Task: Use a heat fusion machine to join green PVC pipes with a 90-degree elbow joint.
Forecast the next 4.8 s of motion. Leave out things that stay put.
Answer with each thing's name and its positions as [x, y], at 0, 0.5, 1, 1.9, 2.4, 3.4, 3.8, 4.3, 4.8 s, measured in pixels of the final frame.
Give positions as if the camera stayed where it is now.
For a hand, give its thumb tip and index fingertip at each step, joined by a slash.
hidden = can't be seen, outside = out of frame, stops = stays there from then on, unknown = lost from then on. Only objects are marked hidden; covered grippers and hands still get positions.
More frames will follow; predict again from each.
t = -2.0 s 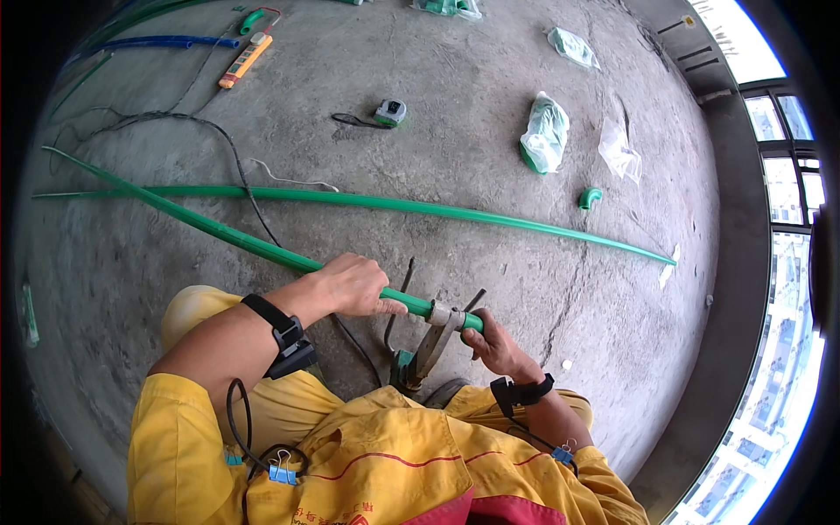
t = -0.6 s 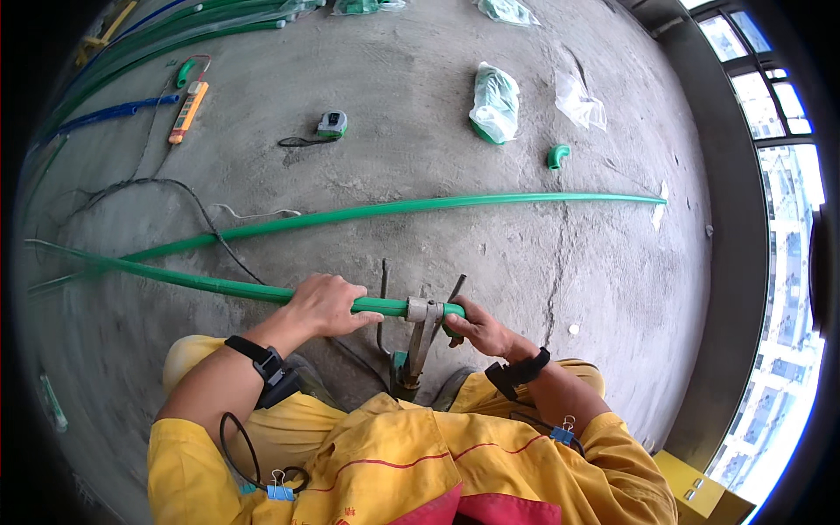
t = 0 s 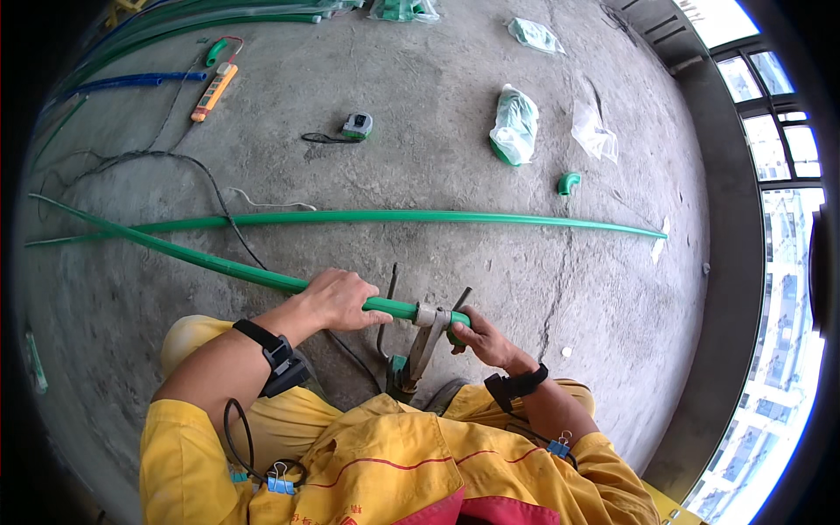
long green pipe: [223, 265] [233, 235] [226, 228] [221, 227] [227, 228] [199, 226] [150, 341] [175, 345] [180, 344]
green elbow fitting: [459, 323] [445, 279] [448, 277] [451, 276] [454, 277] [365, 371] [450, 391] [435, 422] [438, 424]
left hand: [387, 320]/[362, 307] [382, 266]/[373, 258] [383, 260]/[348, 260] [383, 261]/[348, 259] [383, 260]/[348, 257] [345, 269]/[320, 246] [293, 415]/[249, 374] [316, 418]/[265, 381] [317, 417]/[272, 381]
right hand: [454, 323]/[452, 328] [452, 275]/[444, 291] [452, 265]/[440, 278] [453, 265]/[443, 279] [460, 262]/[454, 281] [363, 385]/[370, 361] [459, 387]/[431, 385] [443, 422]/[418, 416] [440, 429]/[421, 417]

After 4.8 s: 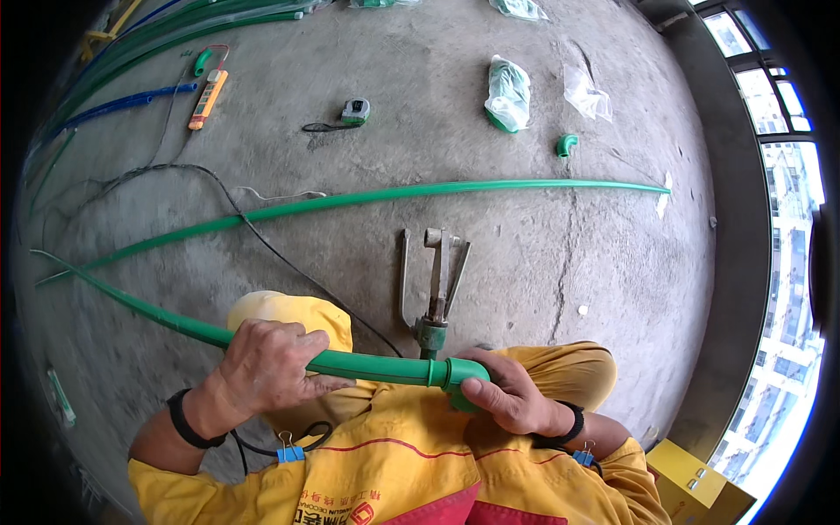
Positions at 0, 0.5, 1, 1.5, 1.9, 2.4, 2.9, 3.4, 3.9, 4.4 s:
long green pipe: [213, 335] [222, 355] [228, 361] [231, 364] [229, 363] [314, 371] [334, 374] [342, 372] [331, 382] [334, 382]
green elbow fitting: [466, 379] [466, 395] [460, 398] [458, 403] [457, 403] [518, 400] [519, 375] [520, 371] [536, 391] [535, 394]
left hand: [351, 386]/[305, 358] [358, 405]/[305, 381] [360, 408]/[305, 384] [357, 407]/[304, 387] [355, 406]/[302, 387] [308, 405]/[286, 370] [333, 385]/[317, 355] [341, 381]/[322, 350] [343, 395]/[303, 368] [355, 400]/[302, 376]
right hand: [468, 382]/[449, 375] [454, 412]/[450, 387] [448, 416]/[443, 387] [447, 422]/[441, 389] [444, 422]/[439, 389] [504, 410]/[501, 366] [521, 329]/[498, 362] [534, 325]/[506, 356] [577, 347]/[501, 378] [534, 327]/[501, 379]

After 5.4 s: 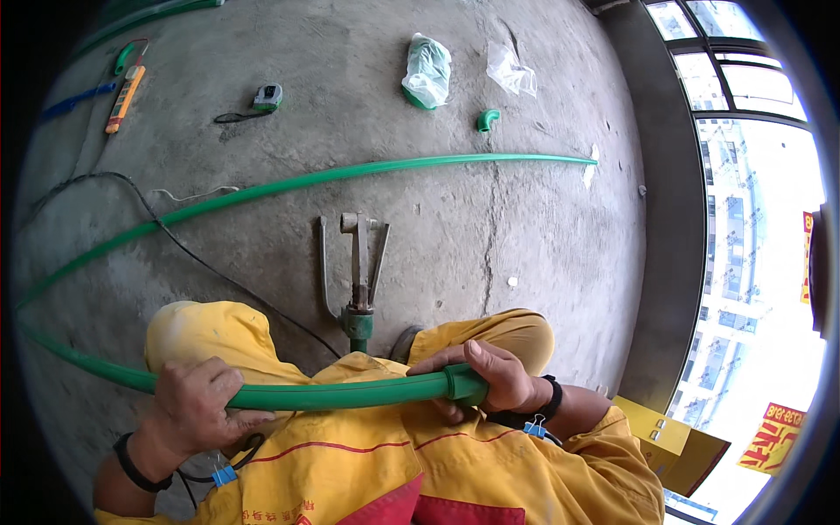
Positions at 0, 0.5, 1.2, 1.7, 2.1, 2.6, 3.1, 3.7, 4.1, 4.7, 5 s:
long green pipe: [256, 396] [260, 395] [259, 381] [254, 379] [257, 382] [260, 392] [151, 387] [117, 341] [142, 274] outside [651, 30]
green elbow fitting: [466, 383] [464, 382] [458, 366] [454, 366] [455, 368] [458, 377] [461, 364] hidden hidden hidden hidden
left hand: [272, 417]/[224, 396] [284, 415]/[227, 395] [273, 401]/[221, 384] [279, 399]/[224, 384] unknown
right hand: [471, 353]/[416, 368] [462, 344]/[419, 369] [490, 298]/[426, 348] [451, 305]/[428, 353] [453, 307]/[422, 344] [454, 333]/[414, 373] [449, 348]/[422, 359] [449, 361]/[442, 342] [426, 305]/[425, 293] [427, 220]/[430, 216] [438, 197]/[445, 192]

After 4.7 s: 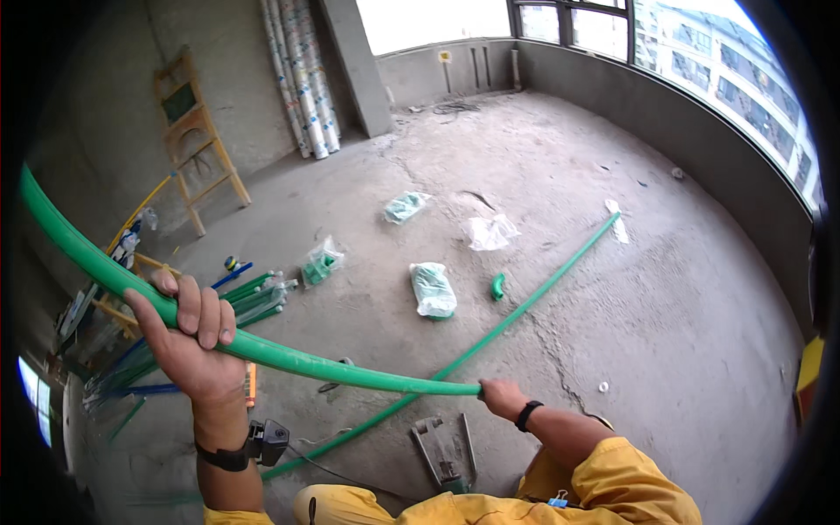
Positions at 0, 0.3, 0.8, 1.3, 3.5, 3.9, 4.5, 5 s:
long green pipe: [256, 349] [424, 180] [693, 325] [605, 520] [477, 443] stops
green elbow fitting: hidden hidden hidden [445, 279] [474, 394] stops
long green pipe: [440, 377] [440, 377] [440, 377] [440, 377] [339, 444] [319, 448] [312, 469] [320, 467]
left hand: [133, 292]/[171, 291] [485, 197]/[500, 215] [562, 345]/[561, 297] [496, 349]/[483, 344] [324, 456]/[320, 448] [316, 444]/[313, 435] [299, 468]/[296, 465] [335, 461]/[336, 460]
right hand: [481, 396]/[484, 391] [461, 383]/[469, 375] [578, 335]/[582, 333] [501, 395]/[510, 370] [621, 368]/[623, 367] [601, 379]/[603, 374] [613, 366]/[615, 362] [619, 377]/[622, 375]

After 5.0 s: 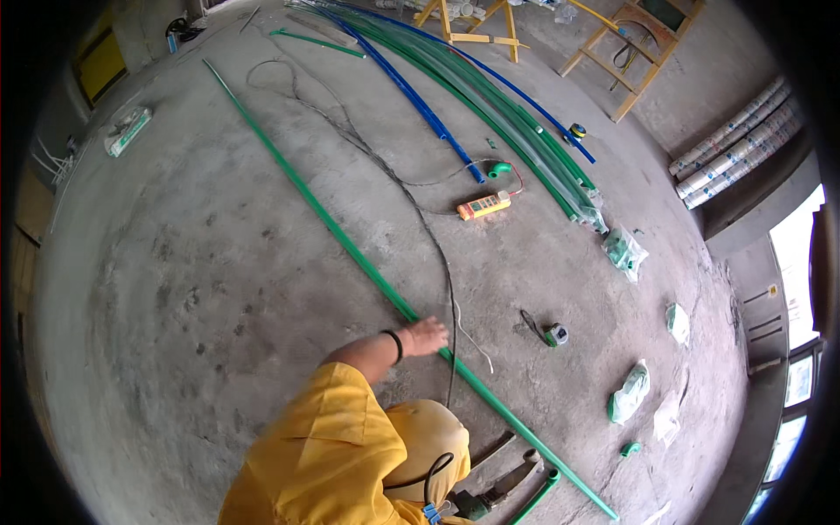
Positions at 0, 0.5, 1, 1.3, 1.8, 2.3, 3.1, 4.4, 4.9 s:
long green pipe: [400, 306] [377, 278] [382, 294] [387, 294] [328, 260] [277, 225] [271, 224] [354, 263] [412, 336]
small white pipe end cap: [617, 518] [565, 467] [539, 450] [514, 432] [430, 423] hidden hidden hidden hidden
left hand: [435, 342]/[434, 340] [445, 355]/[446, 351] [432, 361]/[439, 355] [413, 332]/[420, 330] [392, 386]/[395, 379] [398, 395]/[393, 384] [406, 400]/[407, 394] [370, 311]/[370, 301] [434, 382]/[442, 364]
right hand: outside outside outside outside outside [505, 476]/[509, 461] [427, 454]/[432, 439] [486, 487]/[499, 490] [500, 459]/[496, 462]

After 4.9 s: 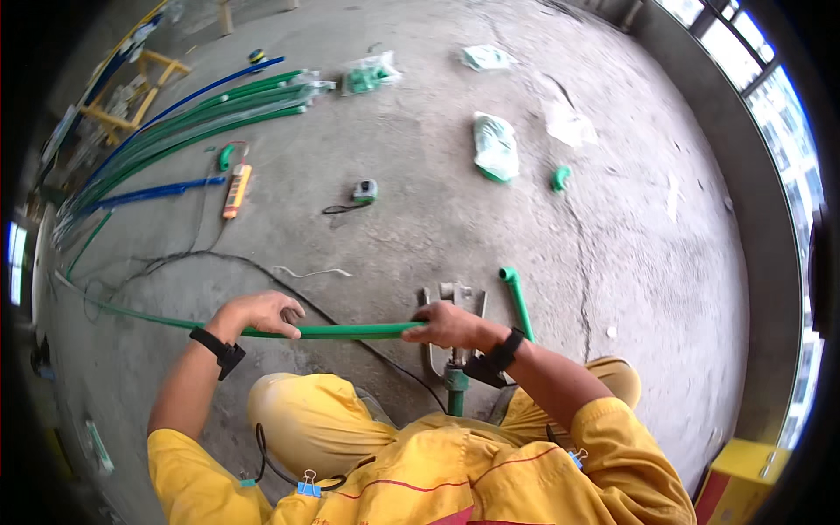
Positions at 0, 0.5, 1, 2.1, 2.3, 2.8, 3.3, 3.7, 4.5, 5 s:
long green pipe: [524, 315] [524, 315] [524, 315] [552, 369] [556, 319] [533, 341] [531, 331] [521, 371] [539, 358] [532, 506]
green elbow fitting: [508, 274] [508, 274] [508, 274] [528, 281] [540, 275] [515, 291] [516, 278] [502, 279] [529, 311] [500, 280]
long green pipe: [249, 332] [270, 317] [268, 302] [284, 301] [284, 301] [284, 301] [284, 301] [284, 301] [310, 305] [335, 296]
heat fusion machine: [454, 352] [454, 352] [454, 352] [454, 352] [454, 352] [471, 349] stops
small white pipe end cap: hidden hidden [619, 249] [557, 267] hidden hidden hidden hidden hidden hidden
left hand: [305, 337]/[307, 317] [425, 336]/[415, 327] [451, 312]/[433, 305] [416, 344]/[403, 338] [458, 410]/[433, 408] [472, 400]/[462, 411] [471, 392]/[457, 403] [414, 350]/[407, 343] [438, 311]/[430, 297] [403, 285]/[390, 281]
right hand: [408, 335]/[421, 336] [446, 339]/[447, 338] [593, 286]/[606, 289] [532, 328]/[538, 337] [545, 324]/[554, 331] [517, 347]/[526, 353] [510, 334]/[518, 337] [500, 333]/[501, 334] [525, 352]/[528, 362] [499, 322]/[498, 328]

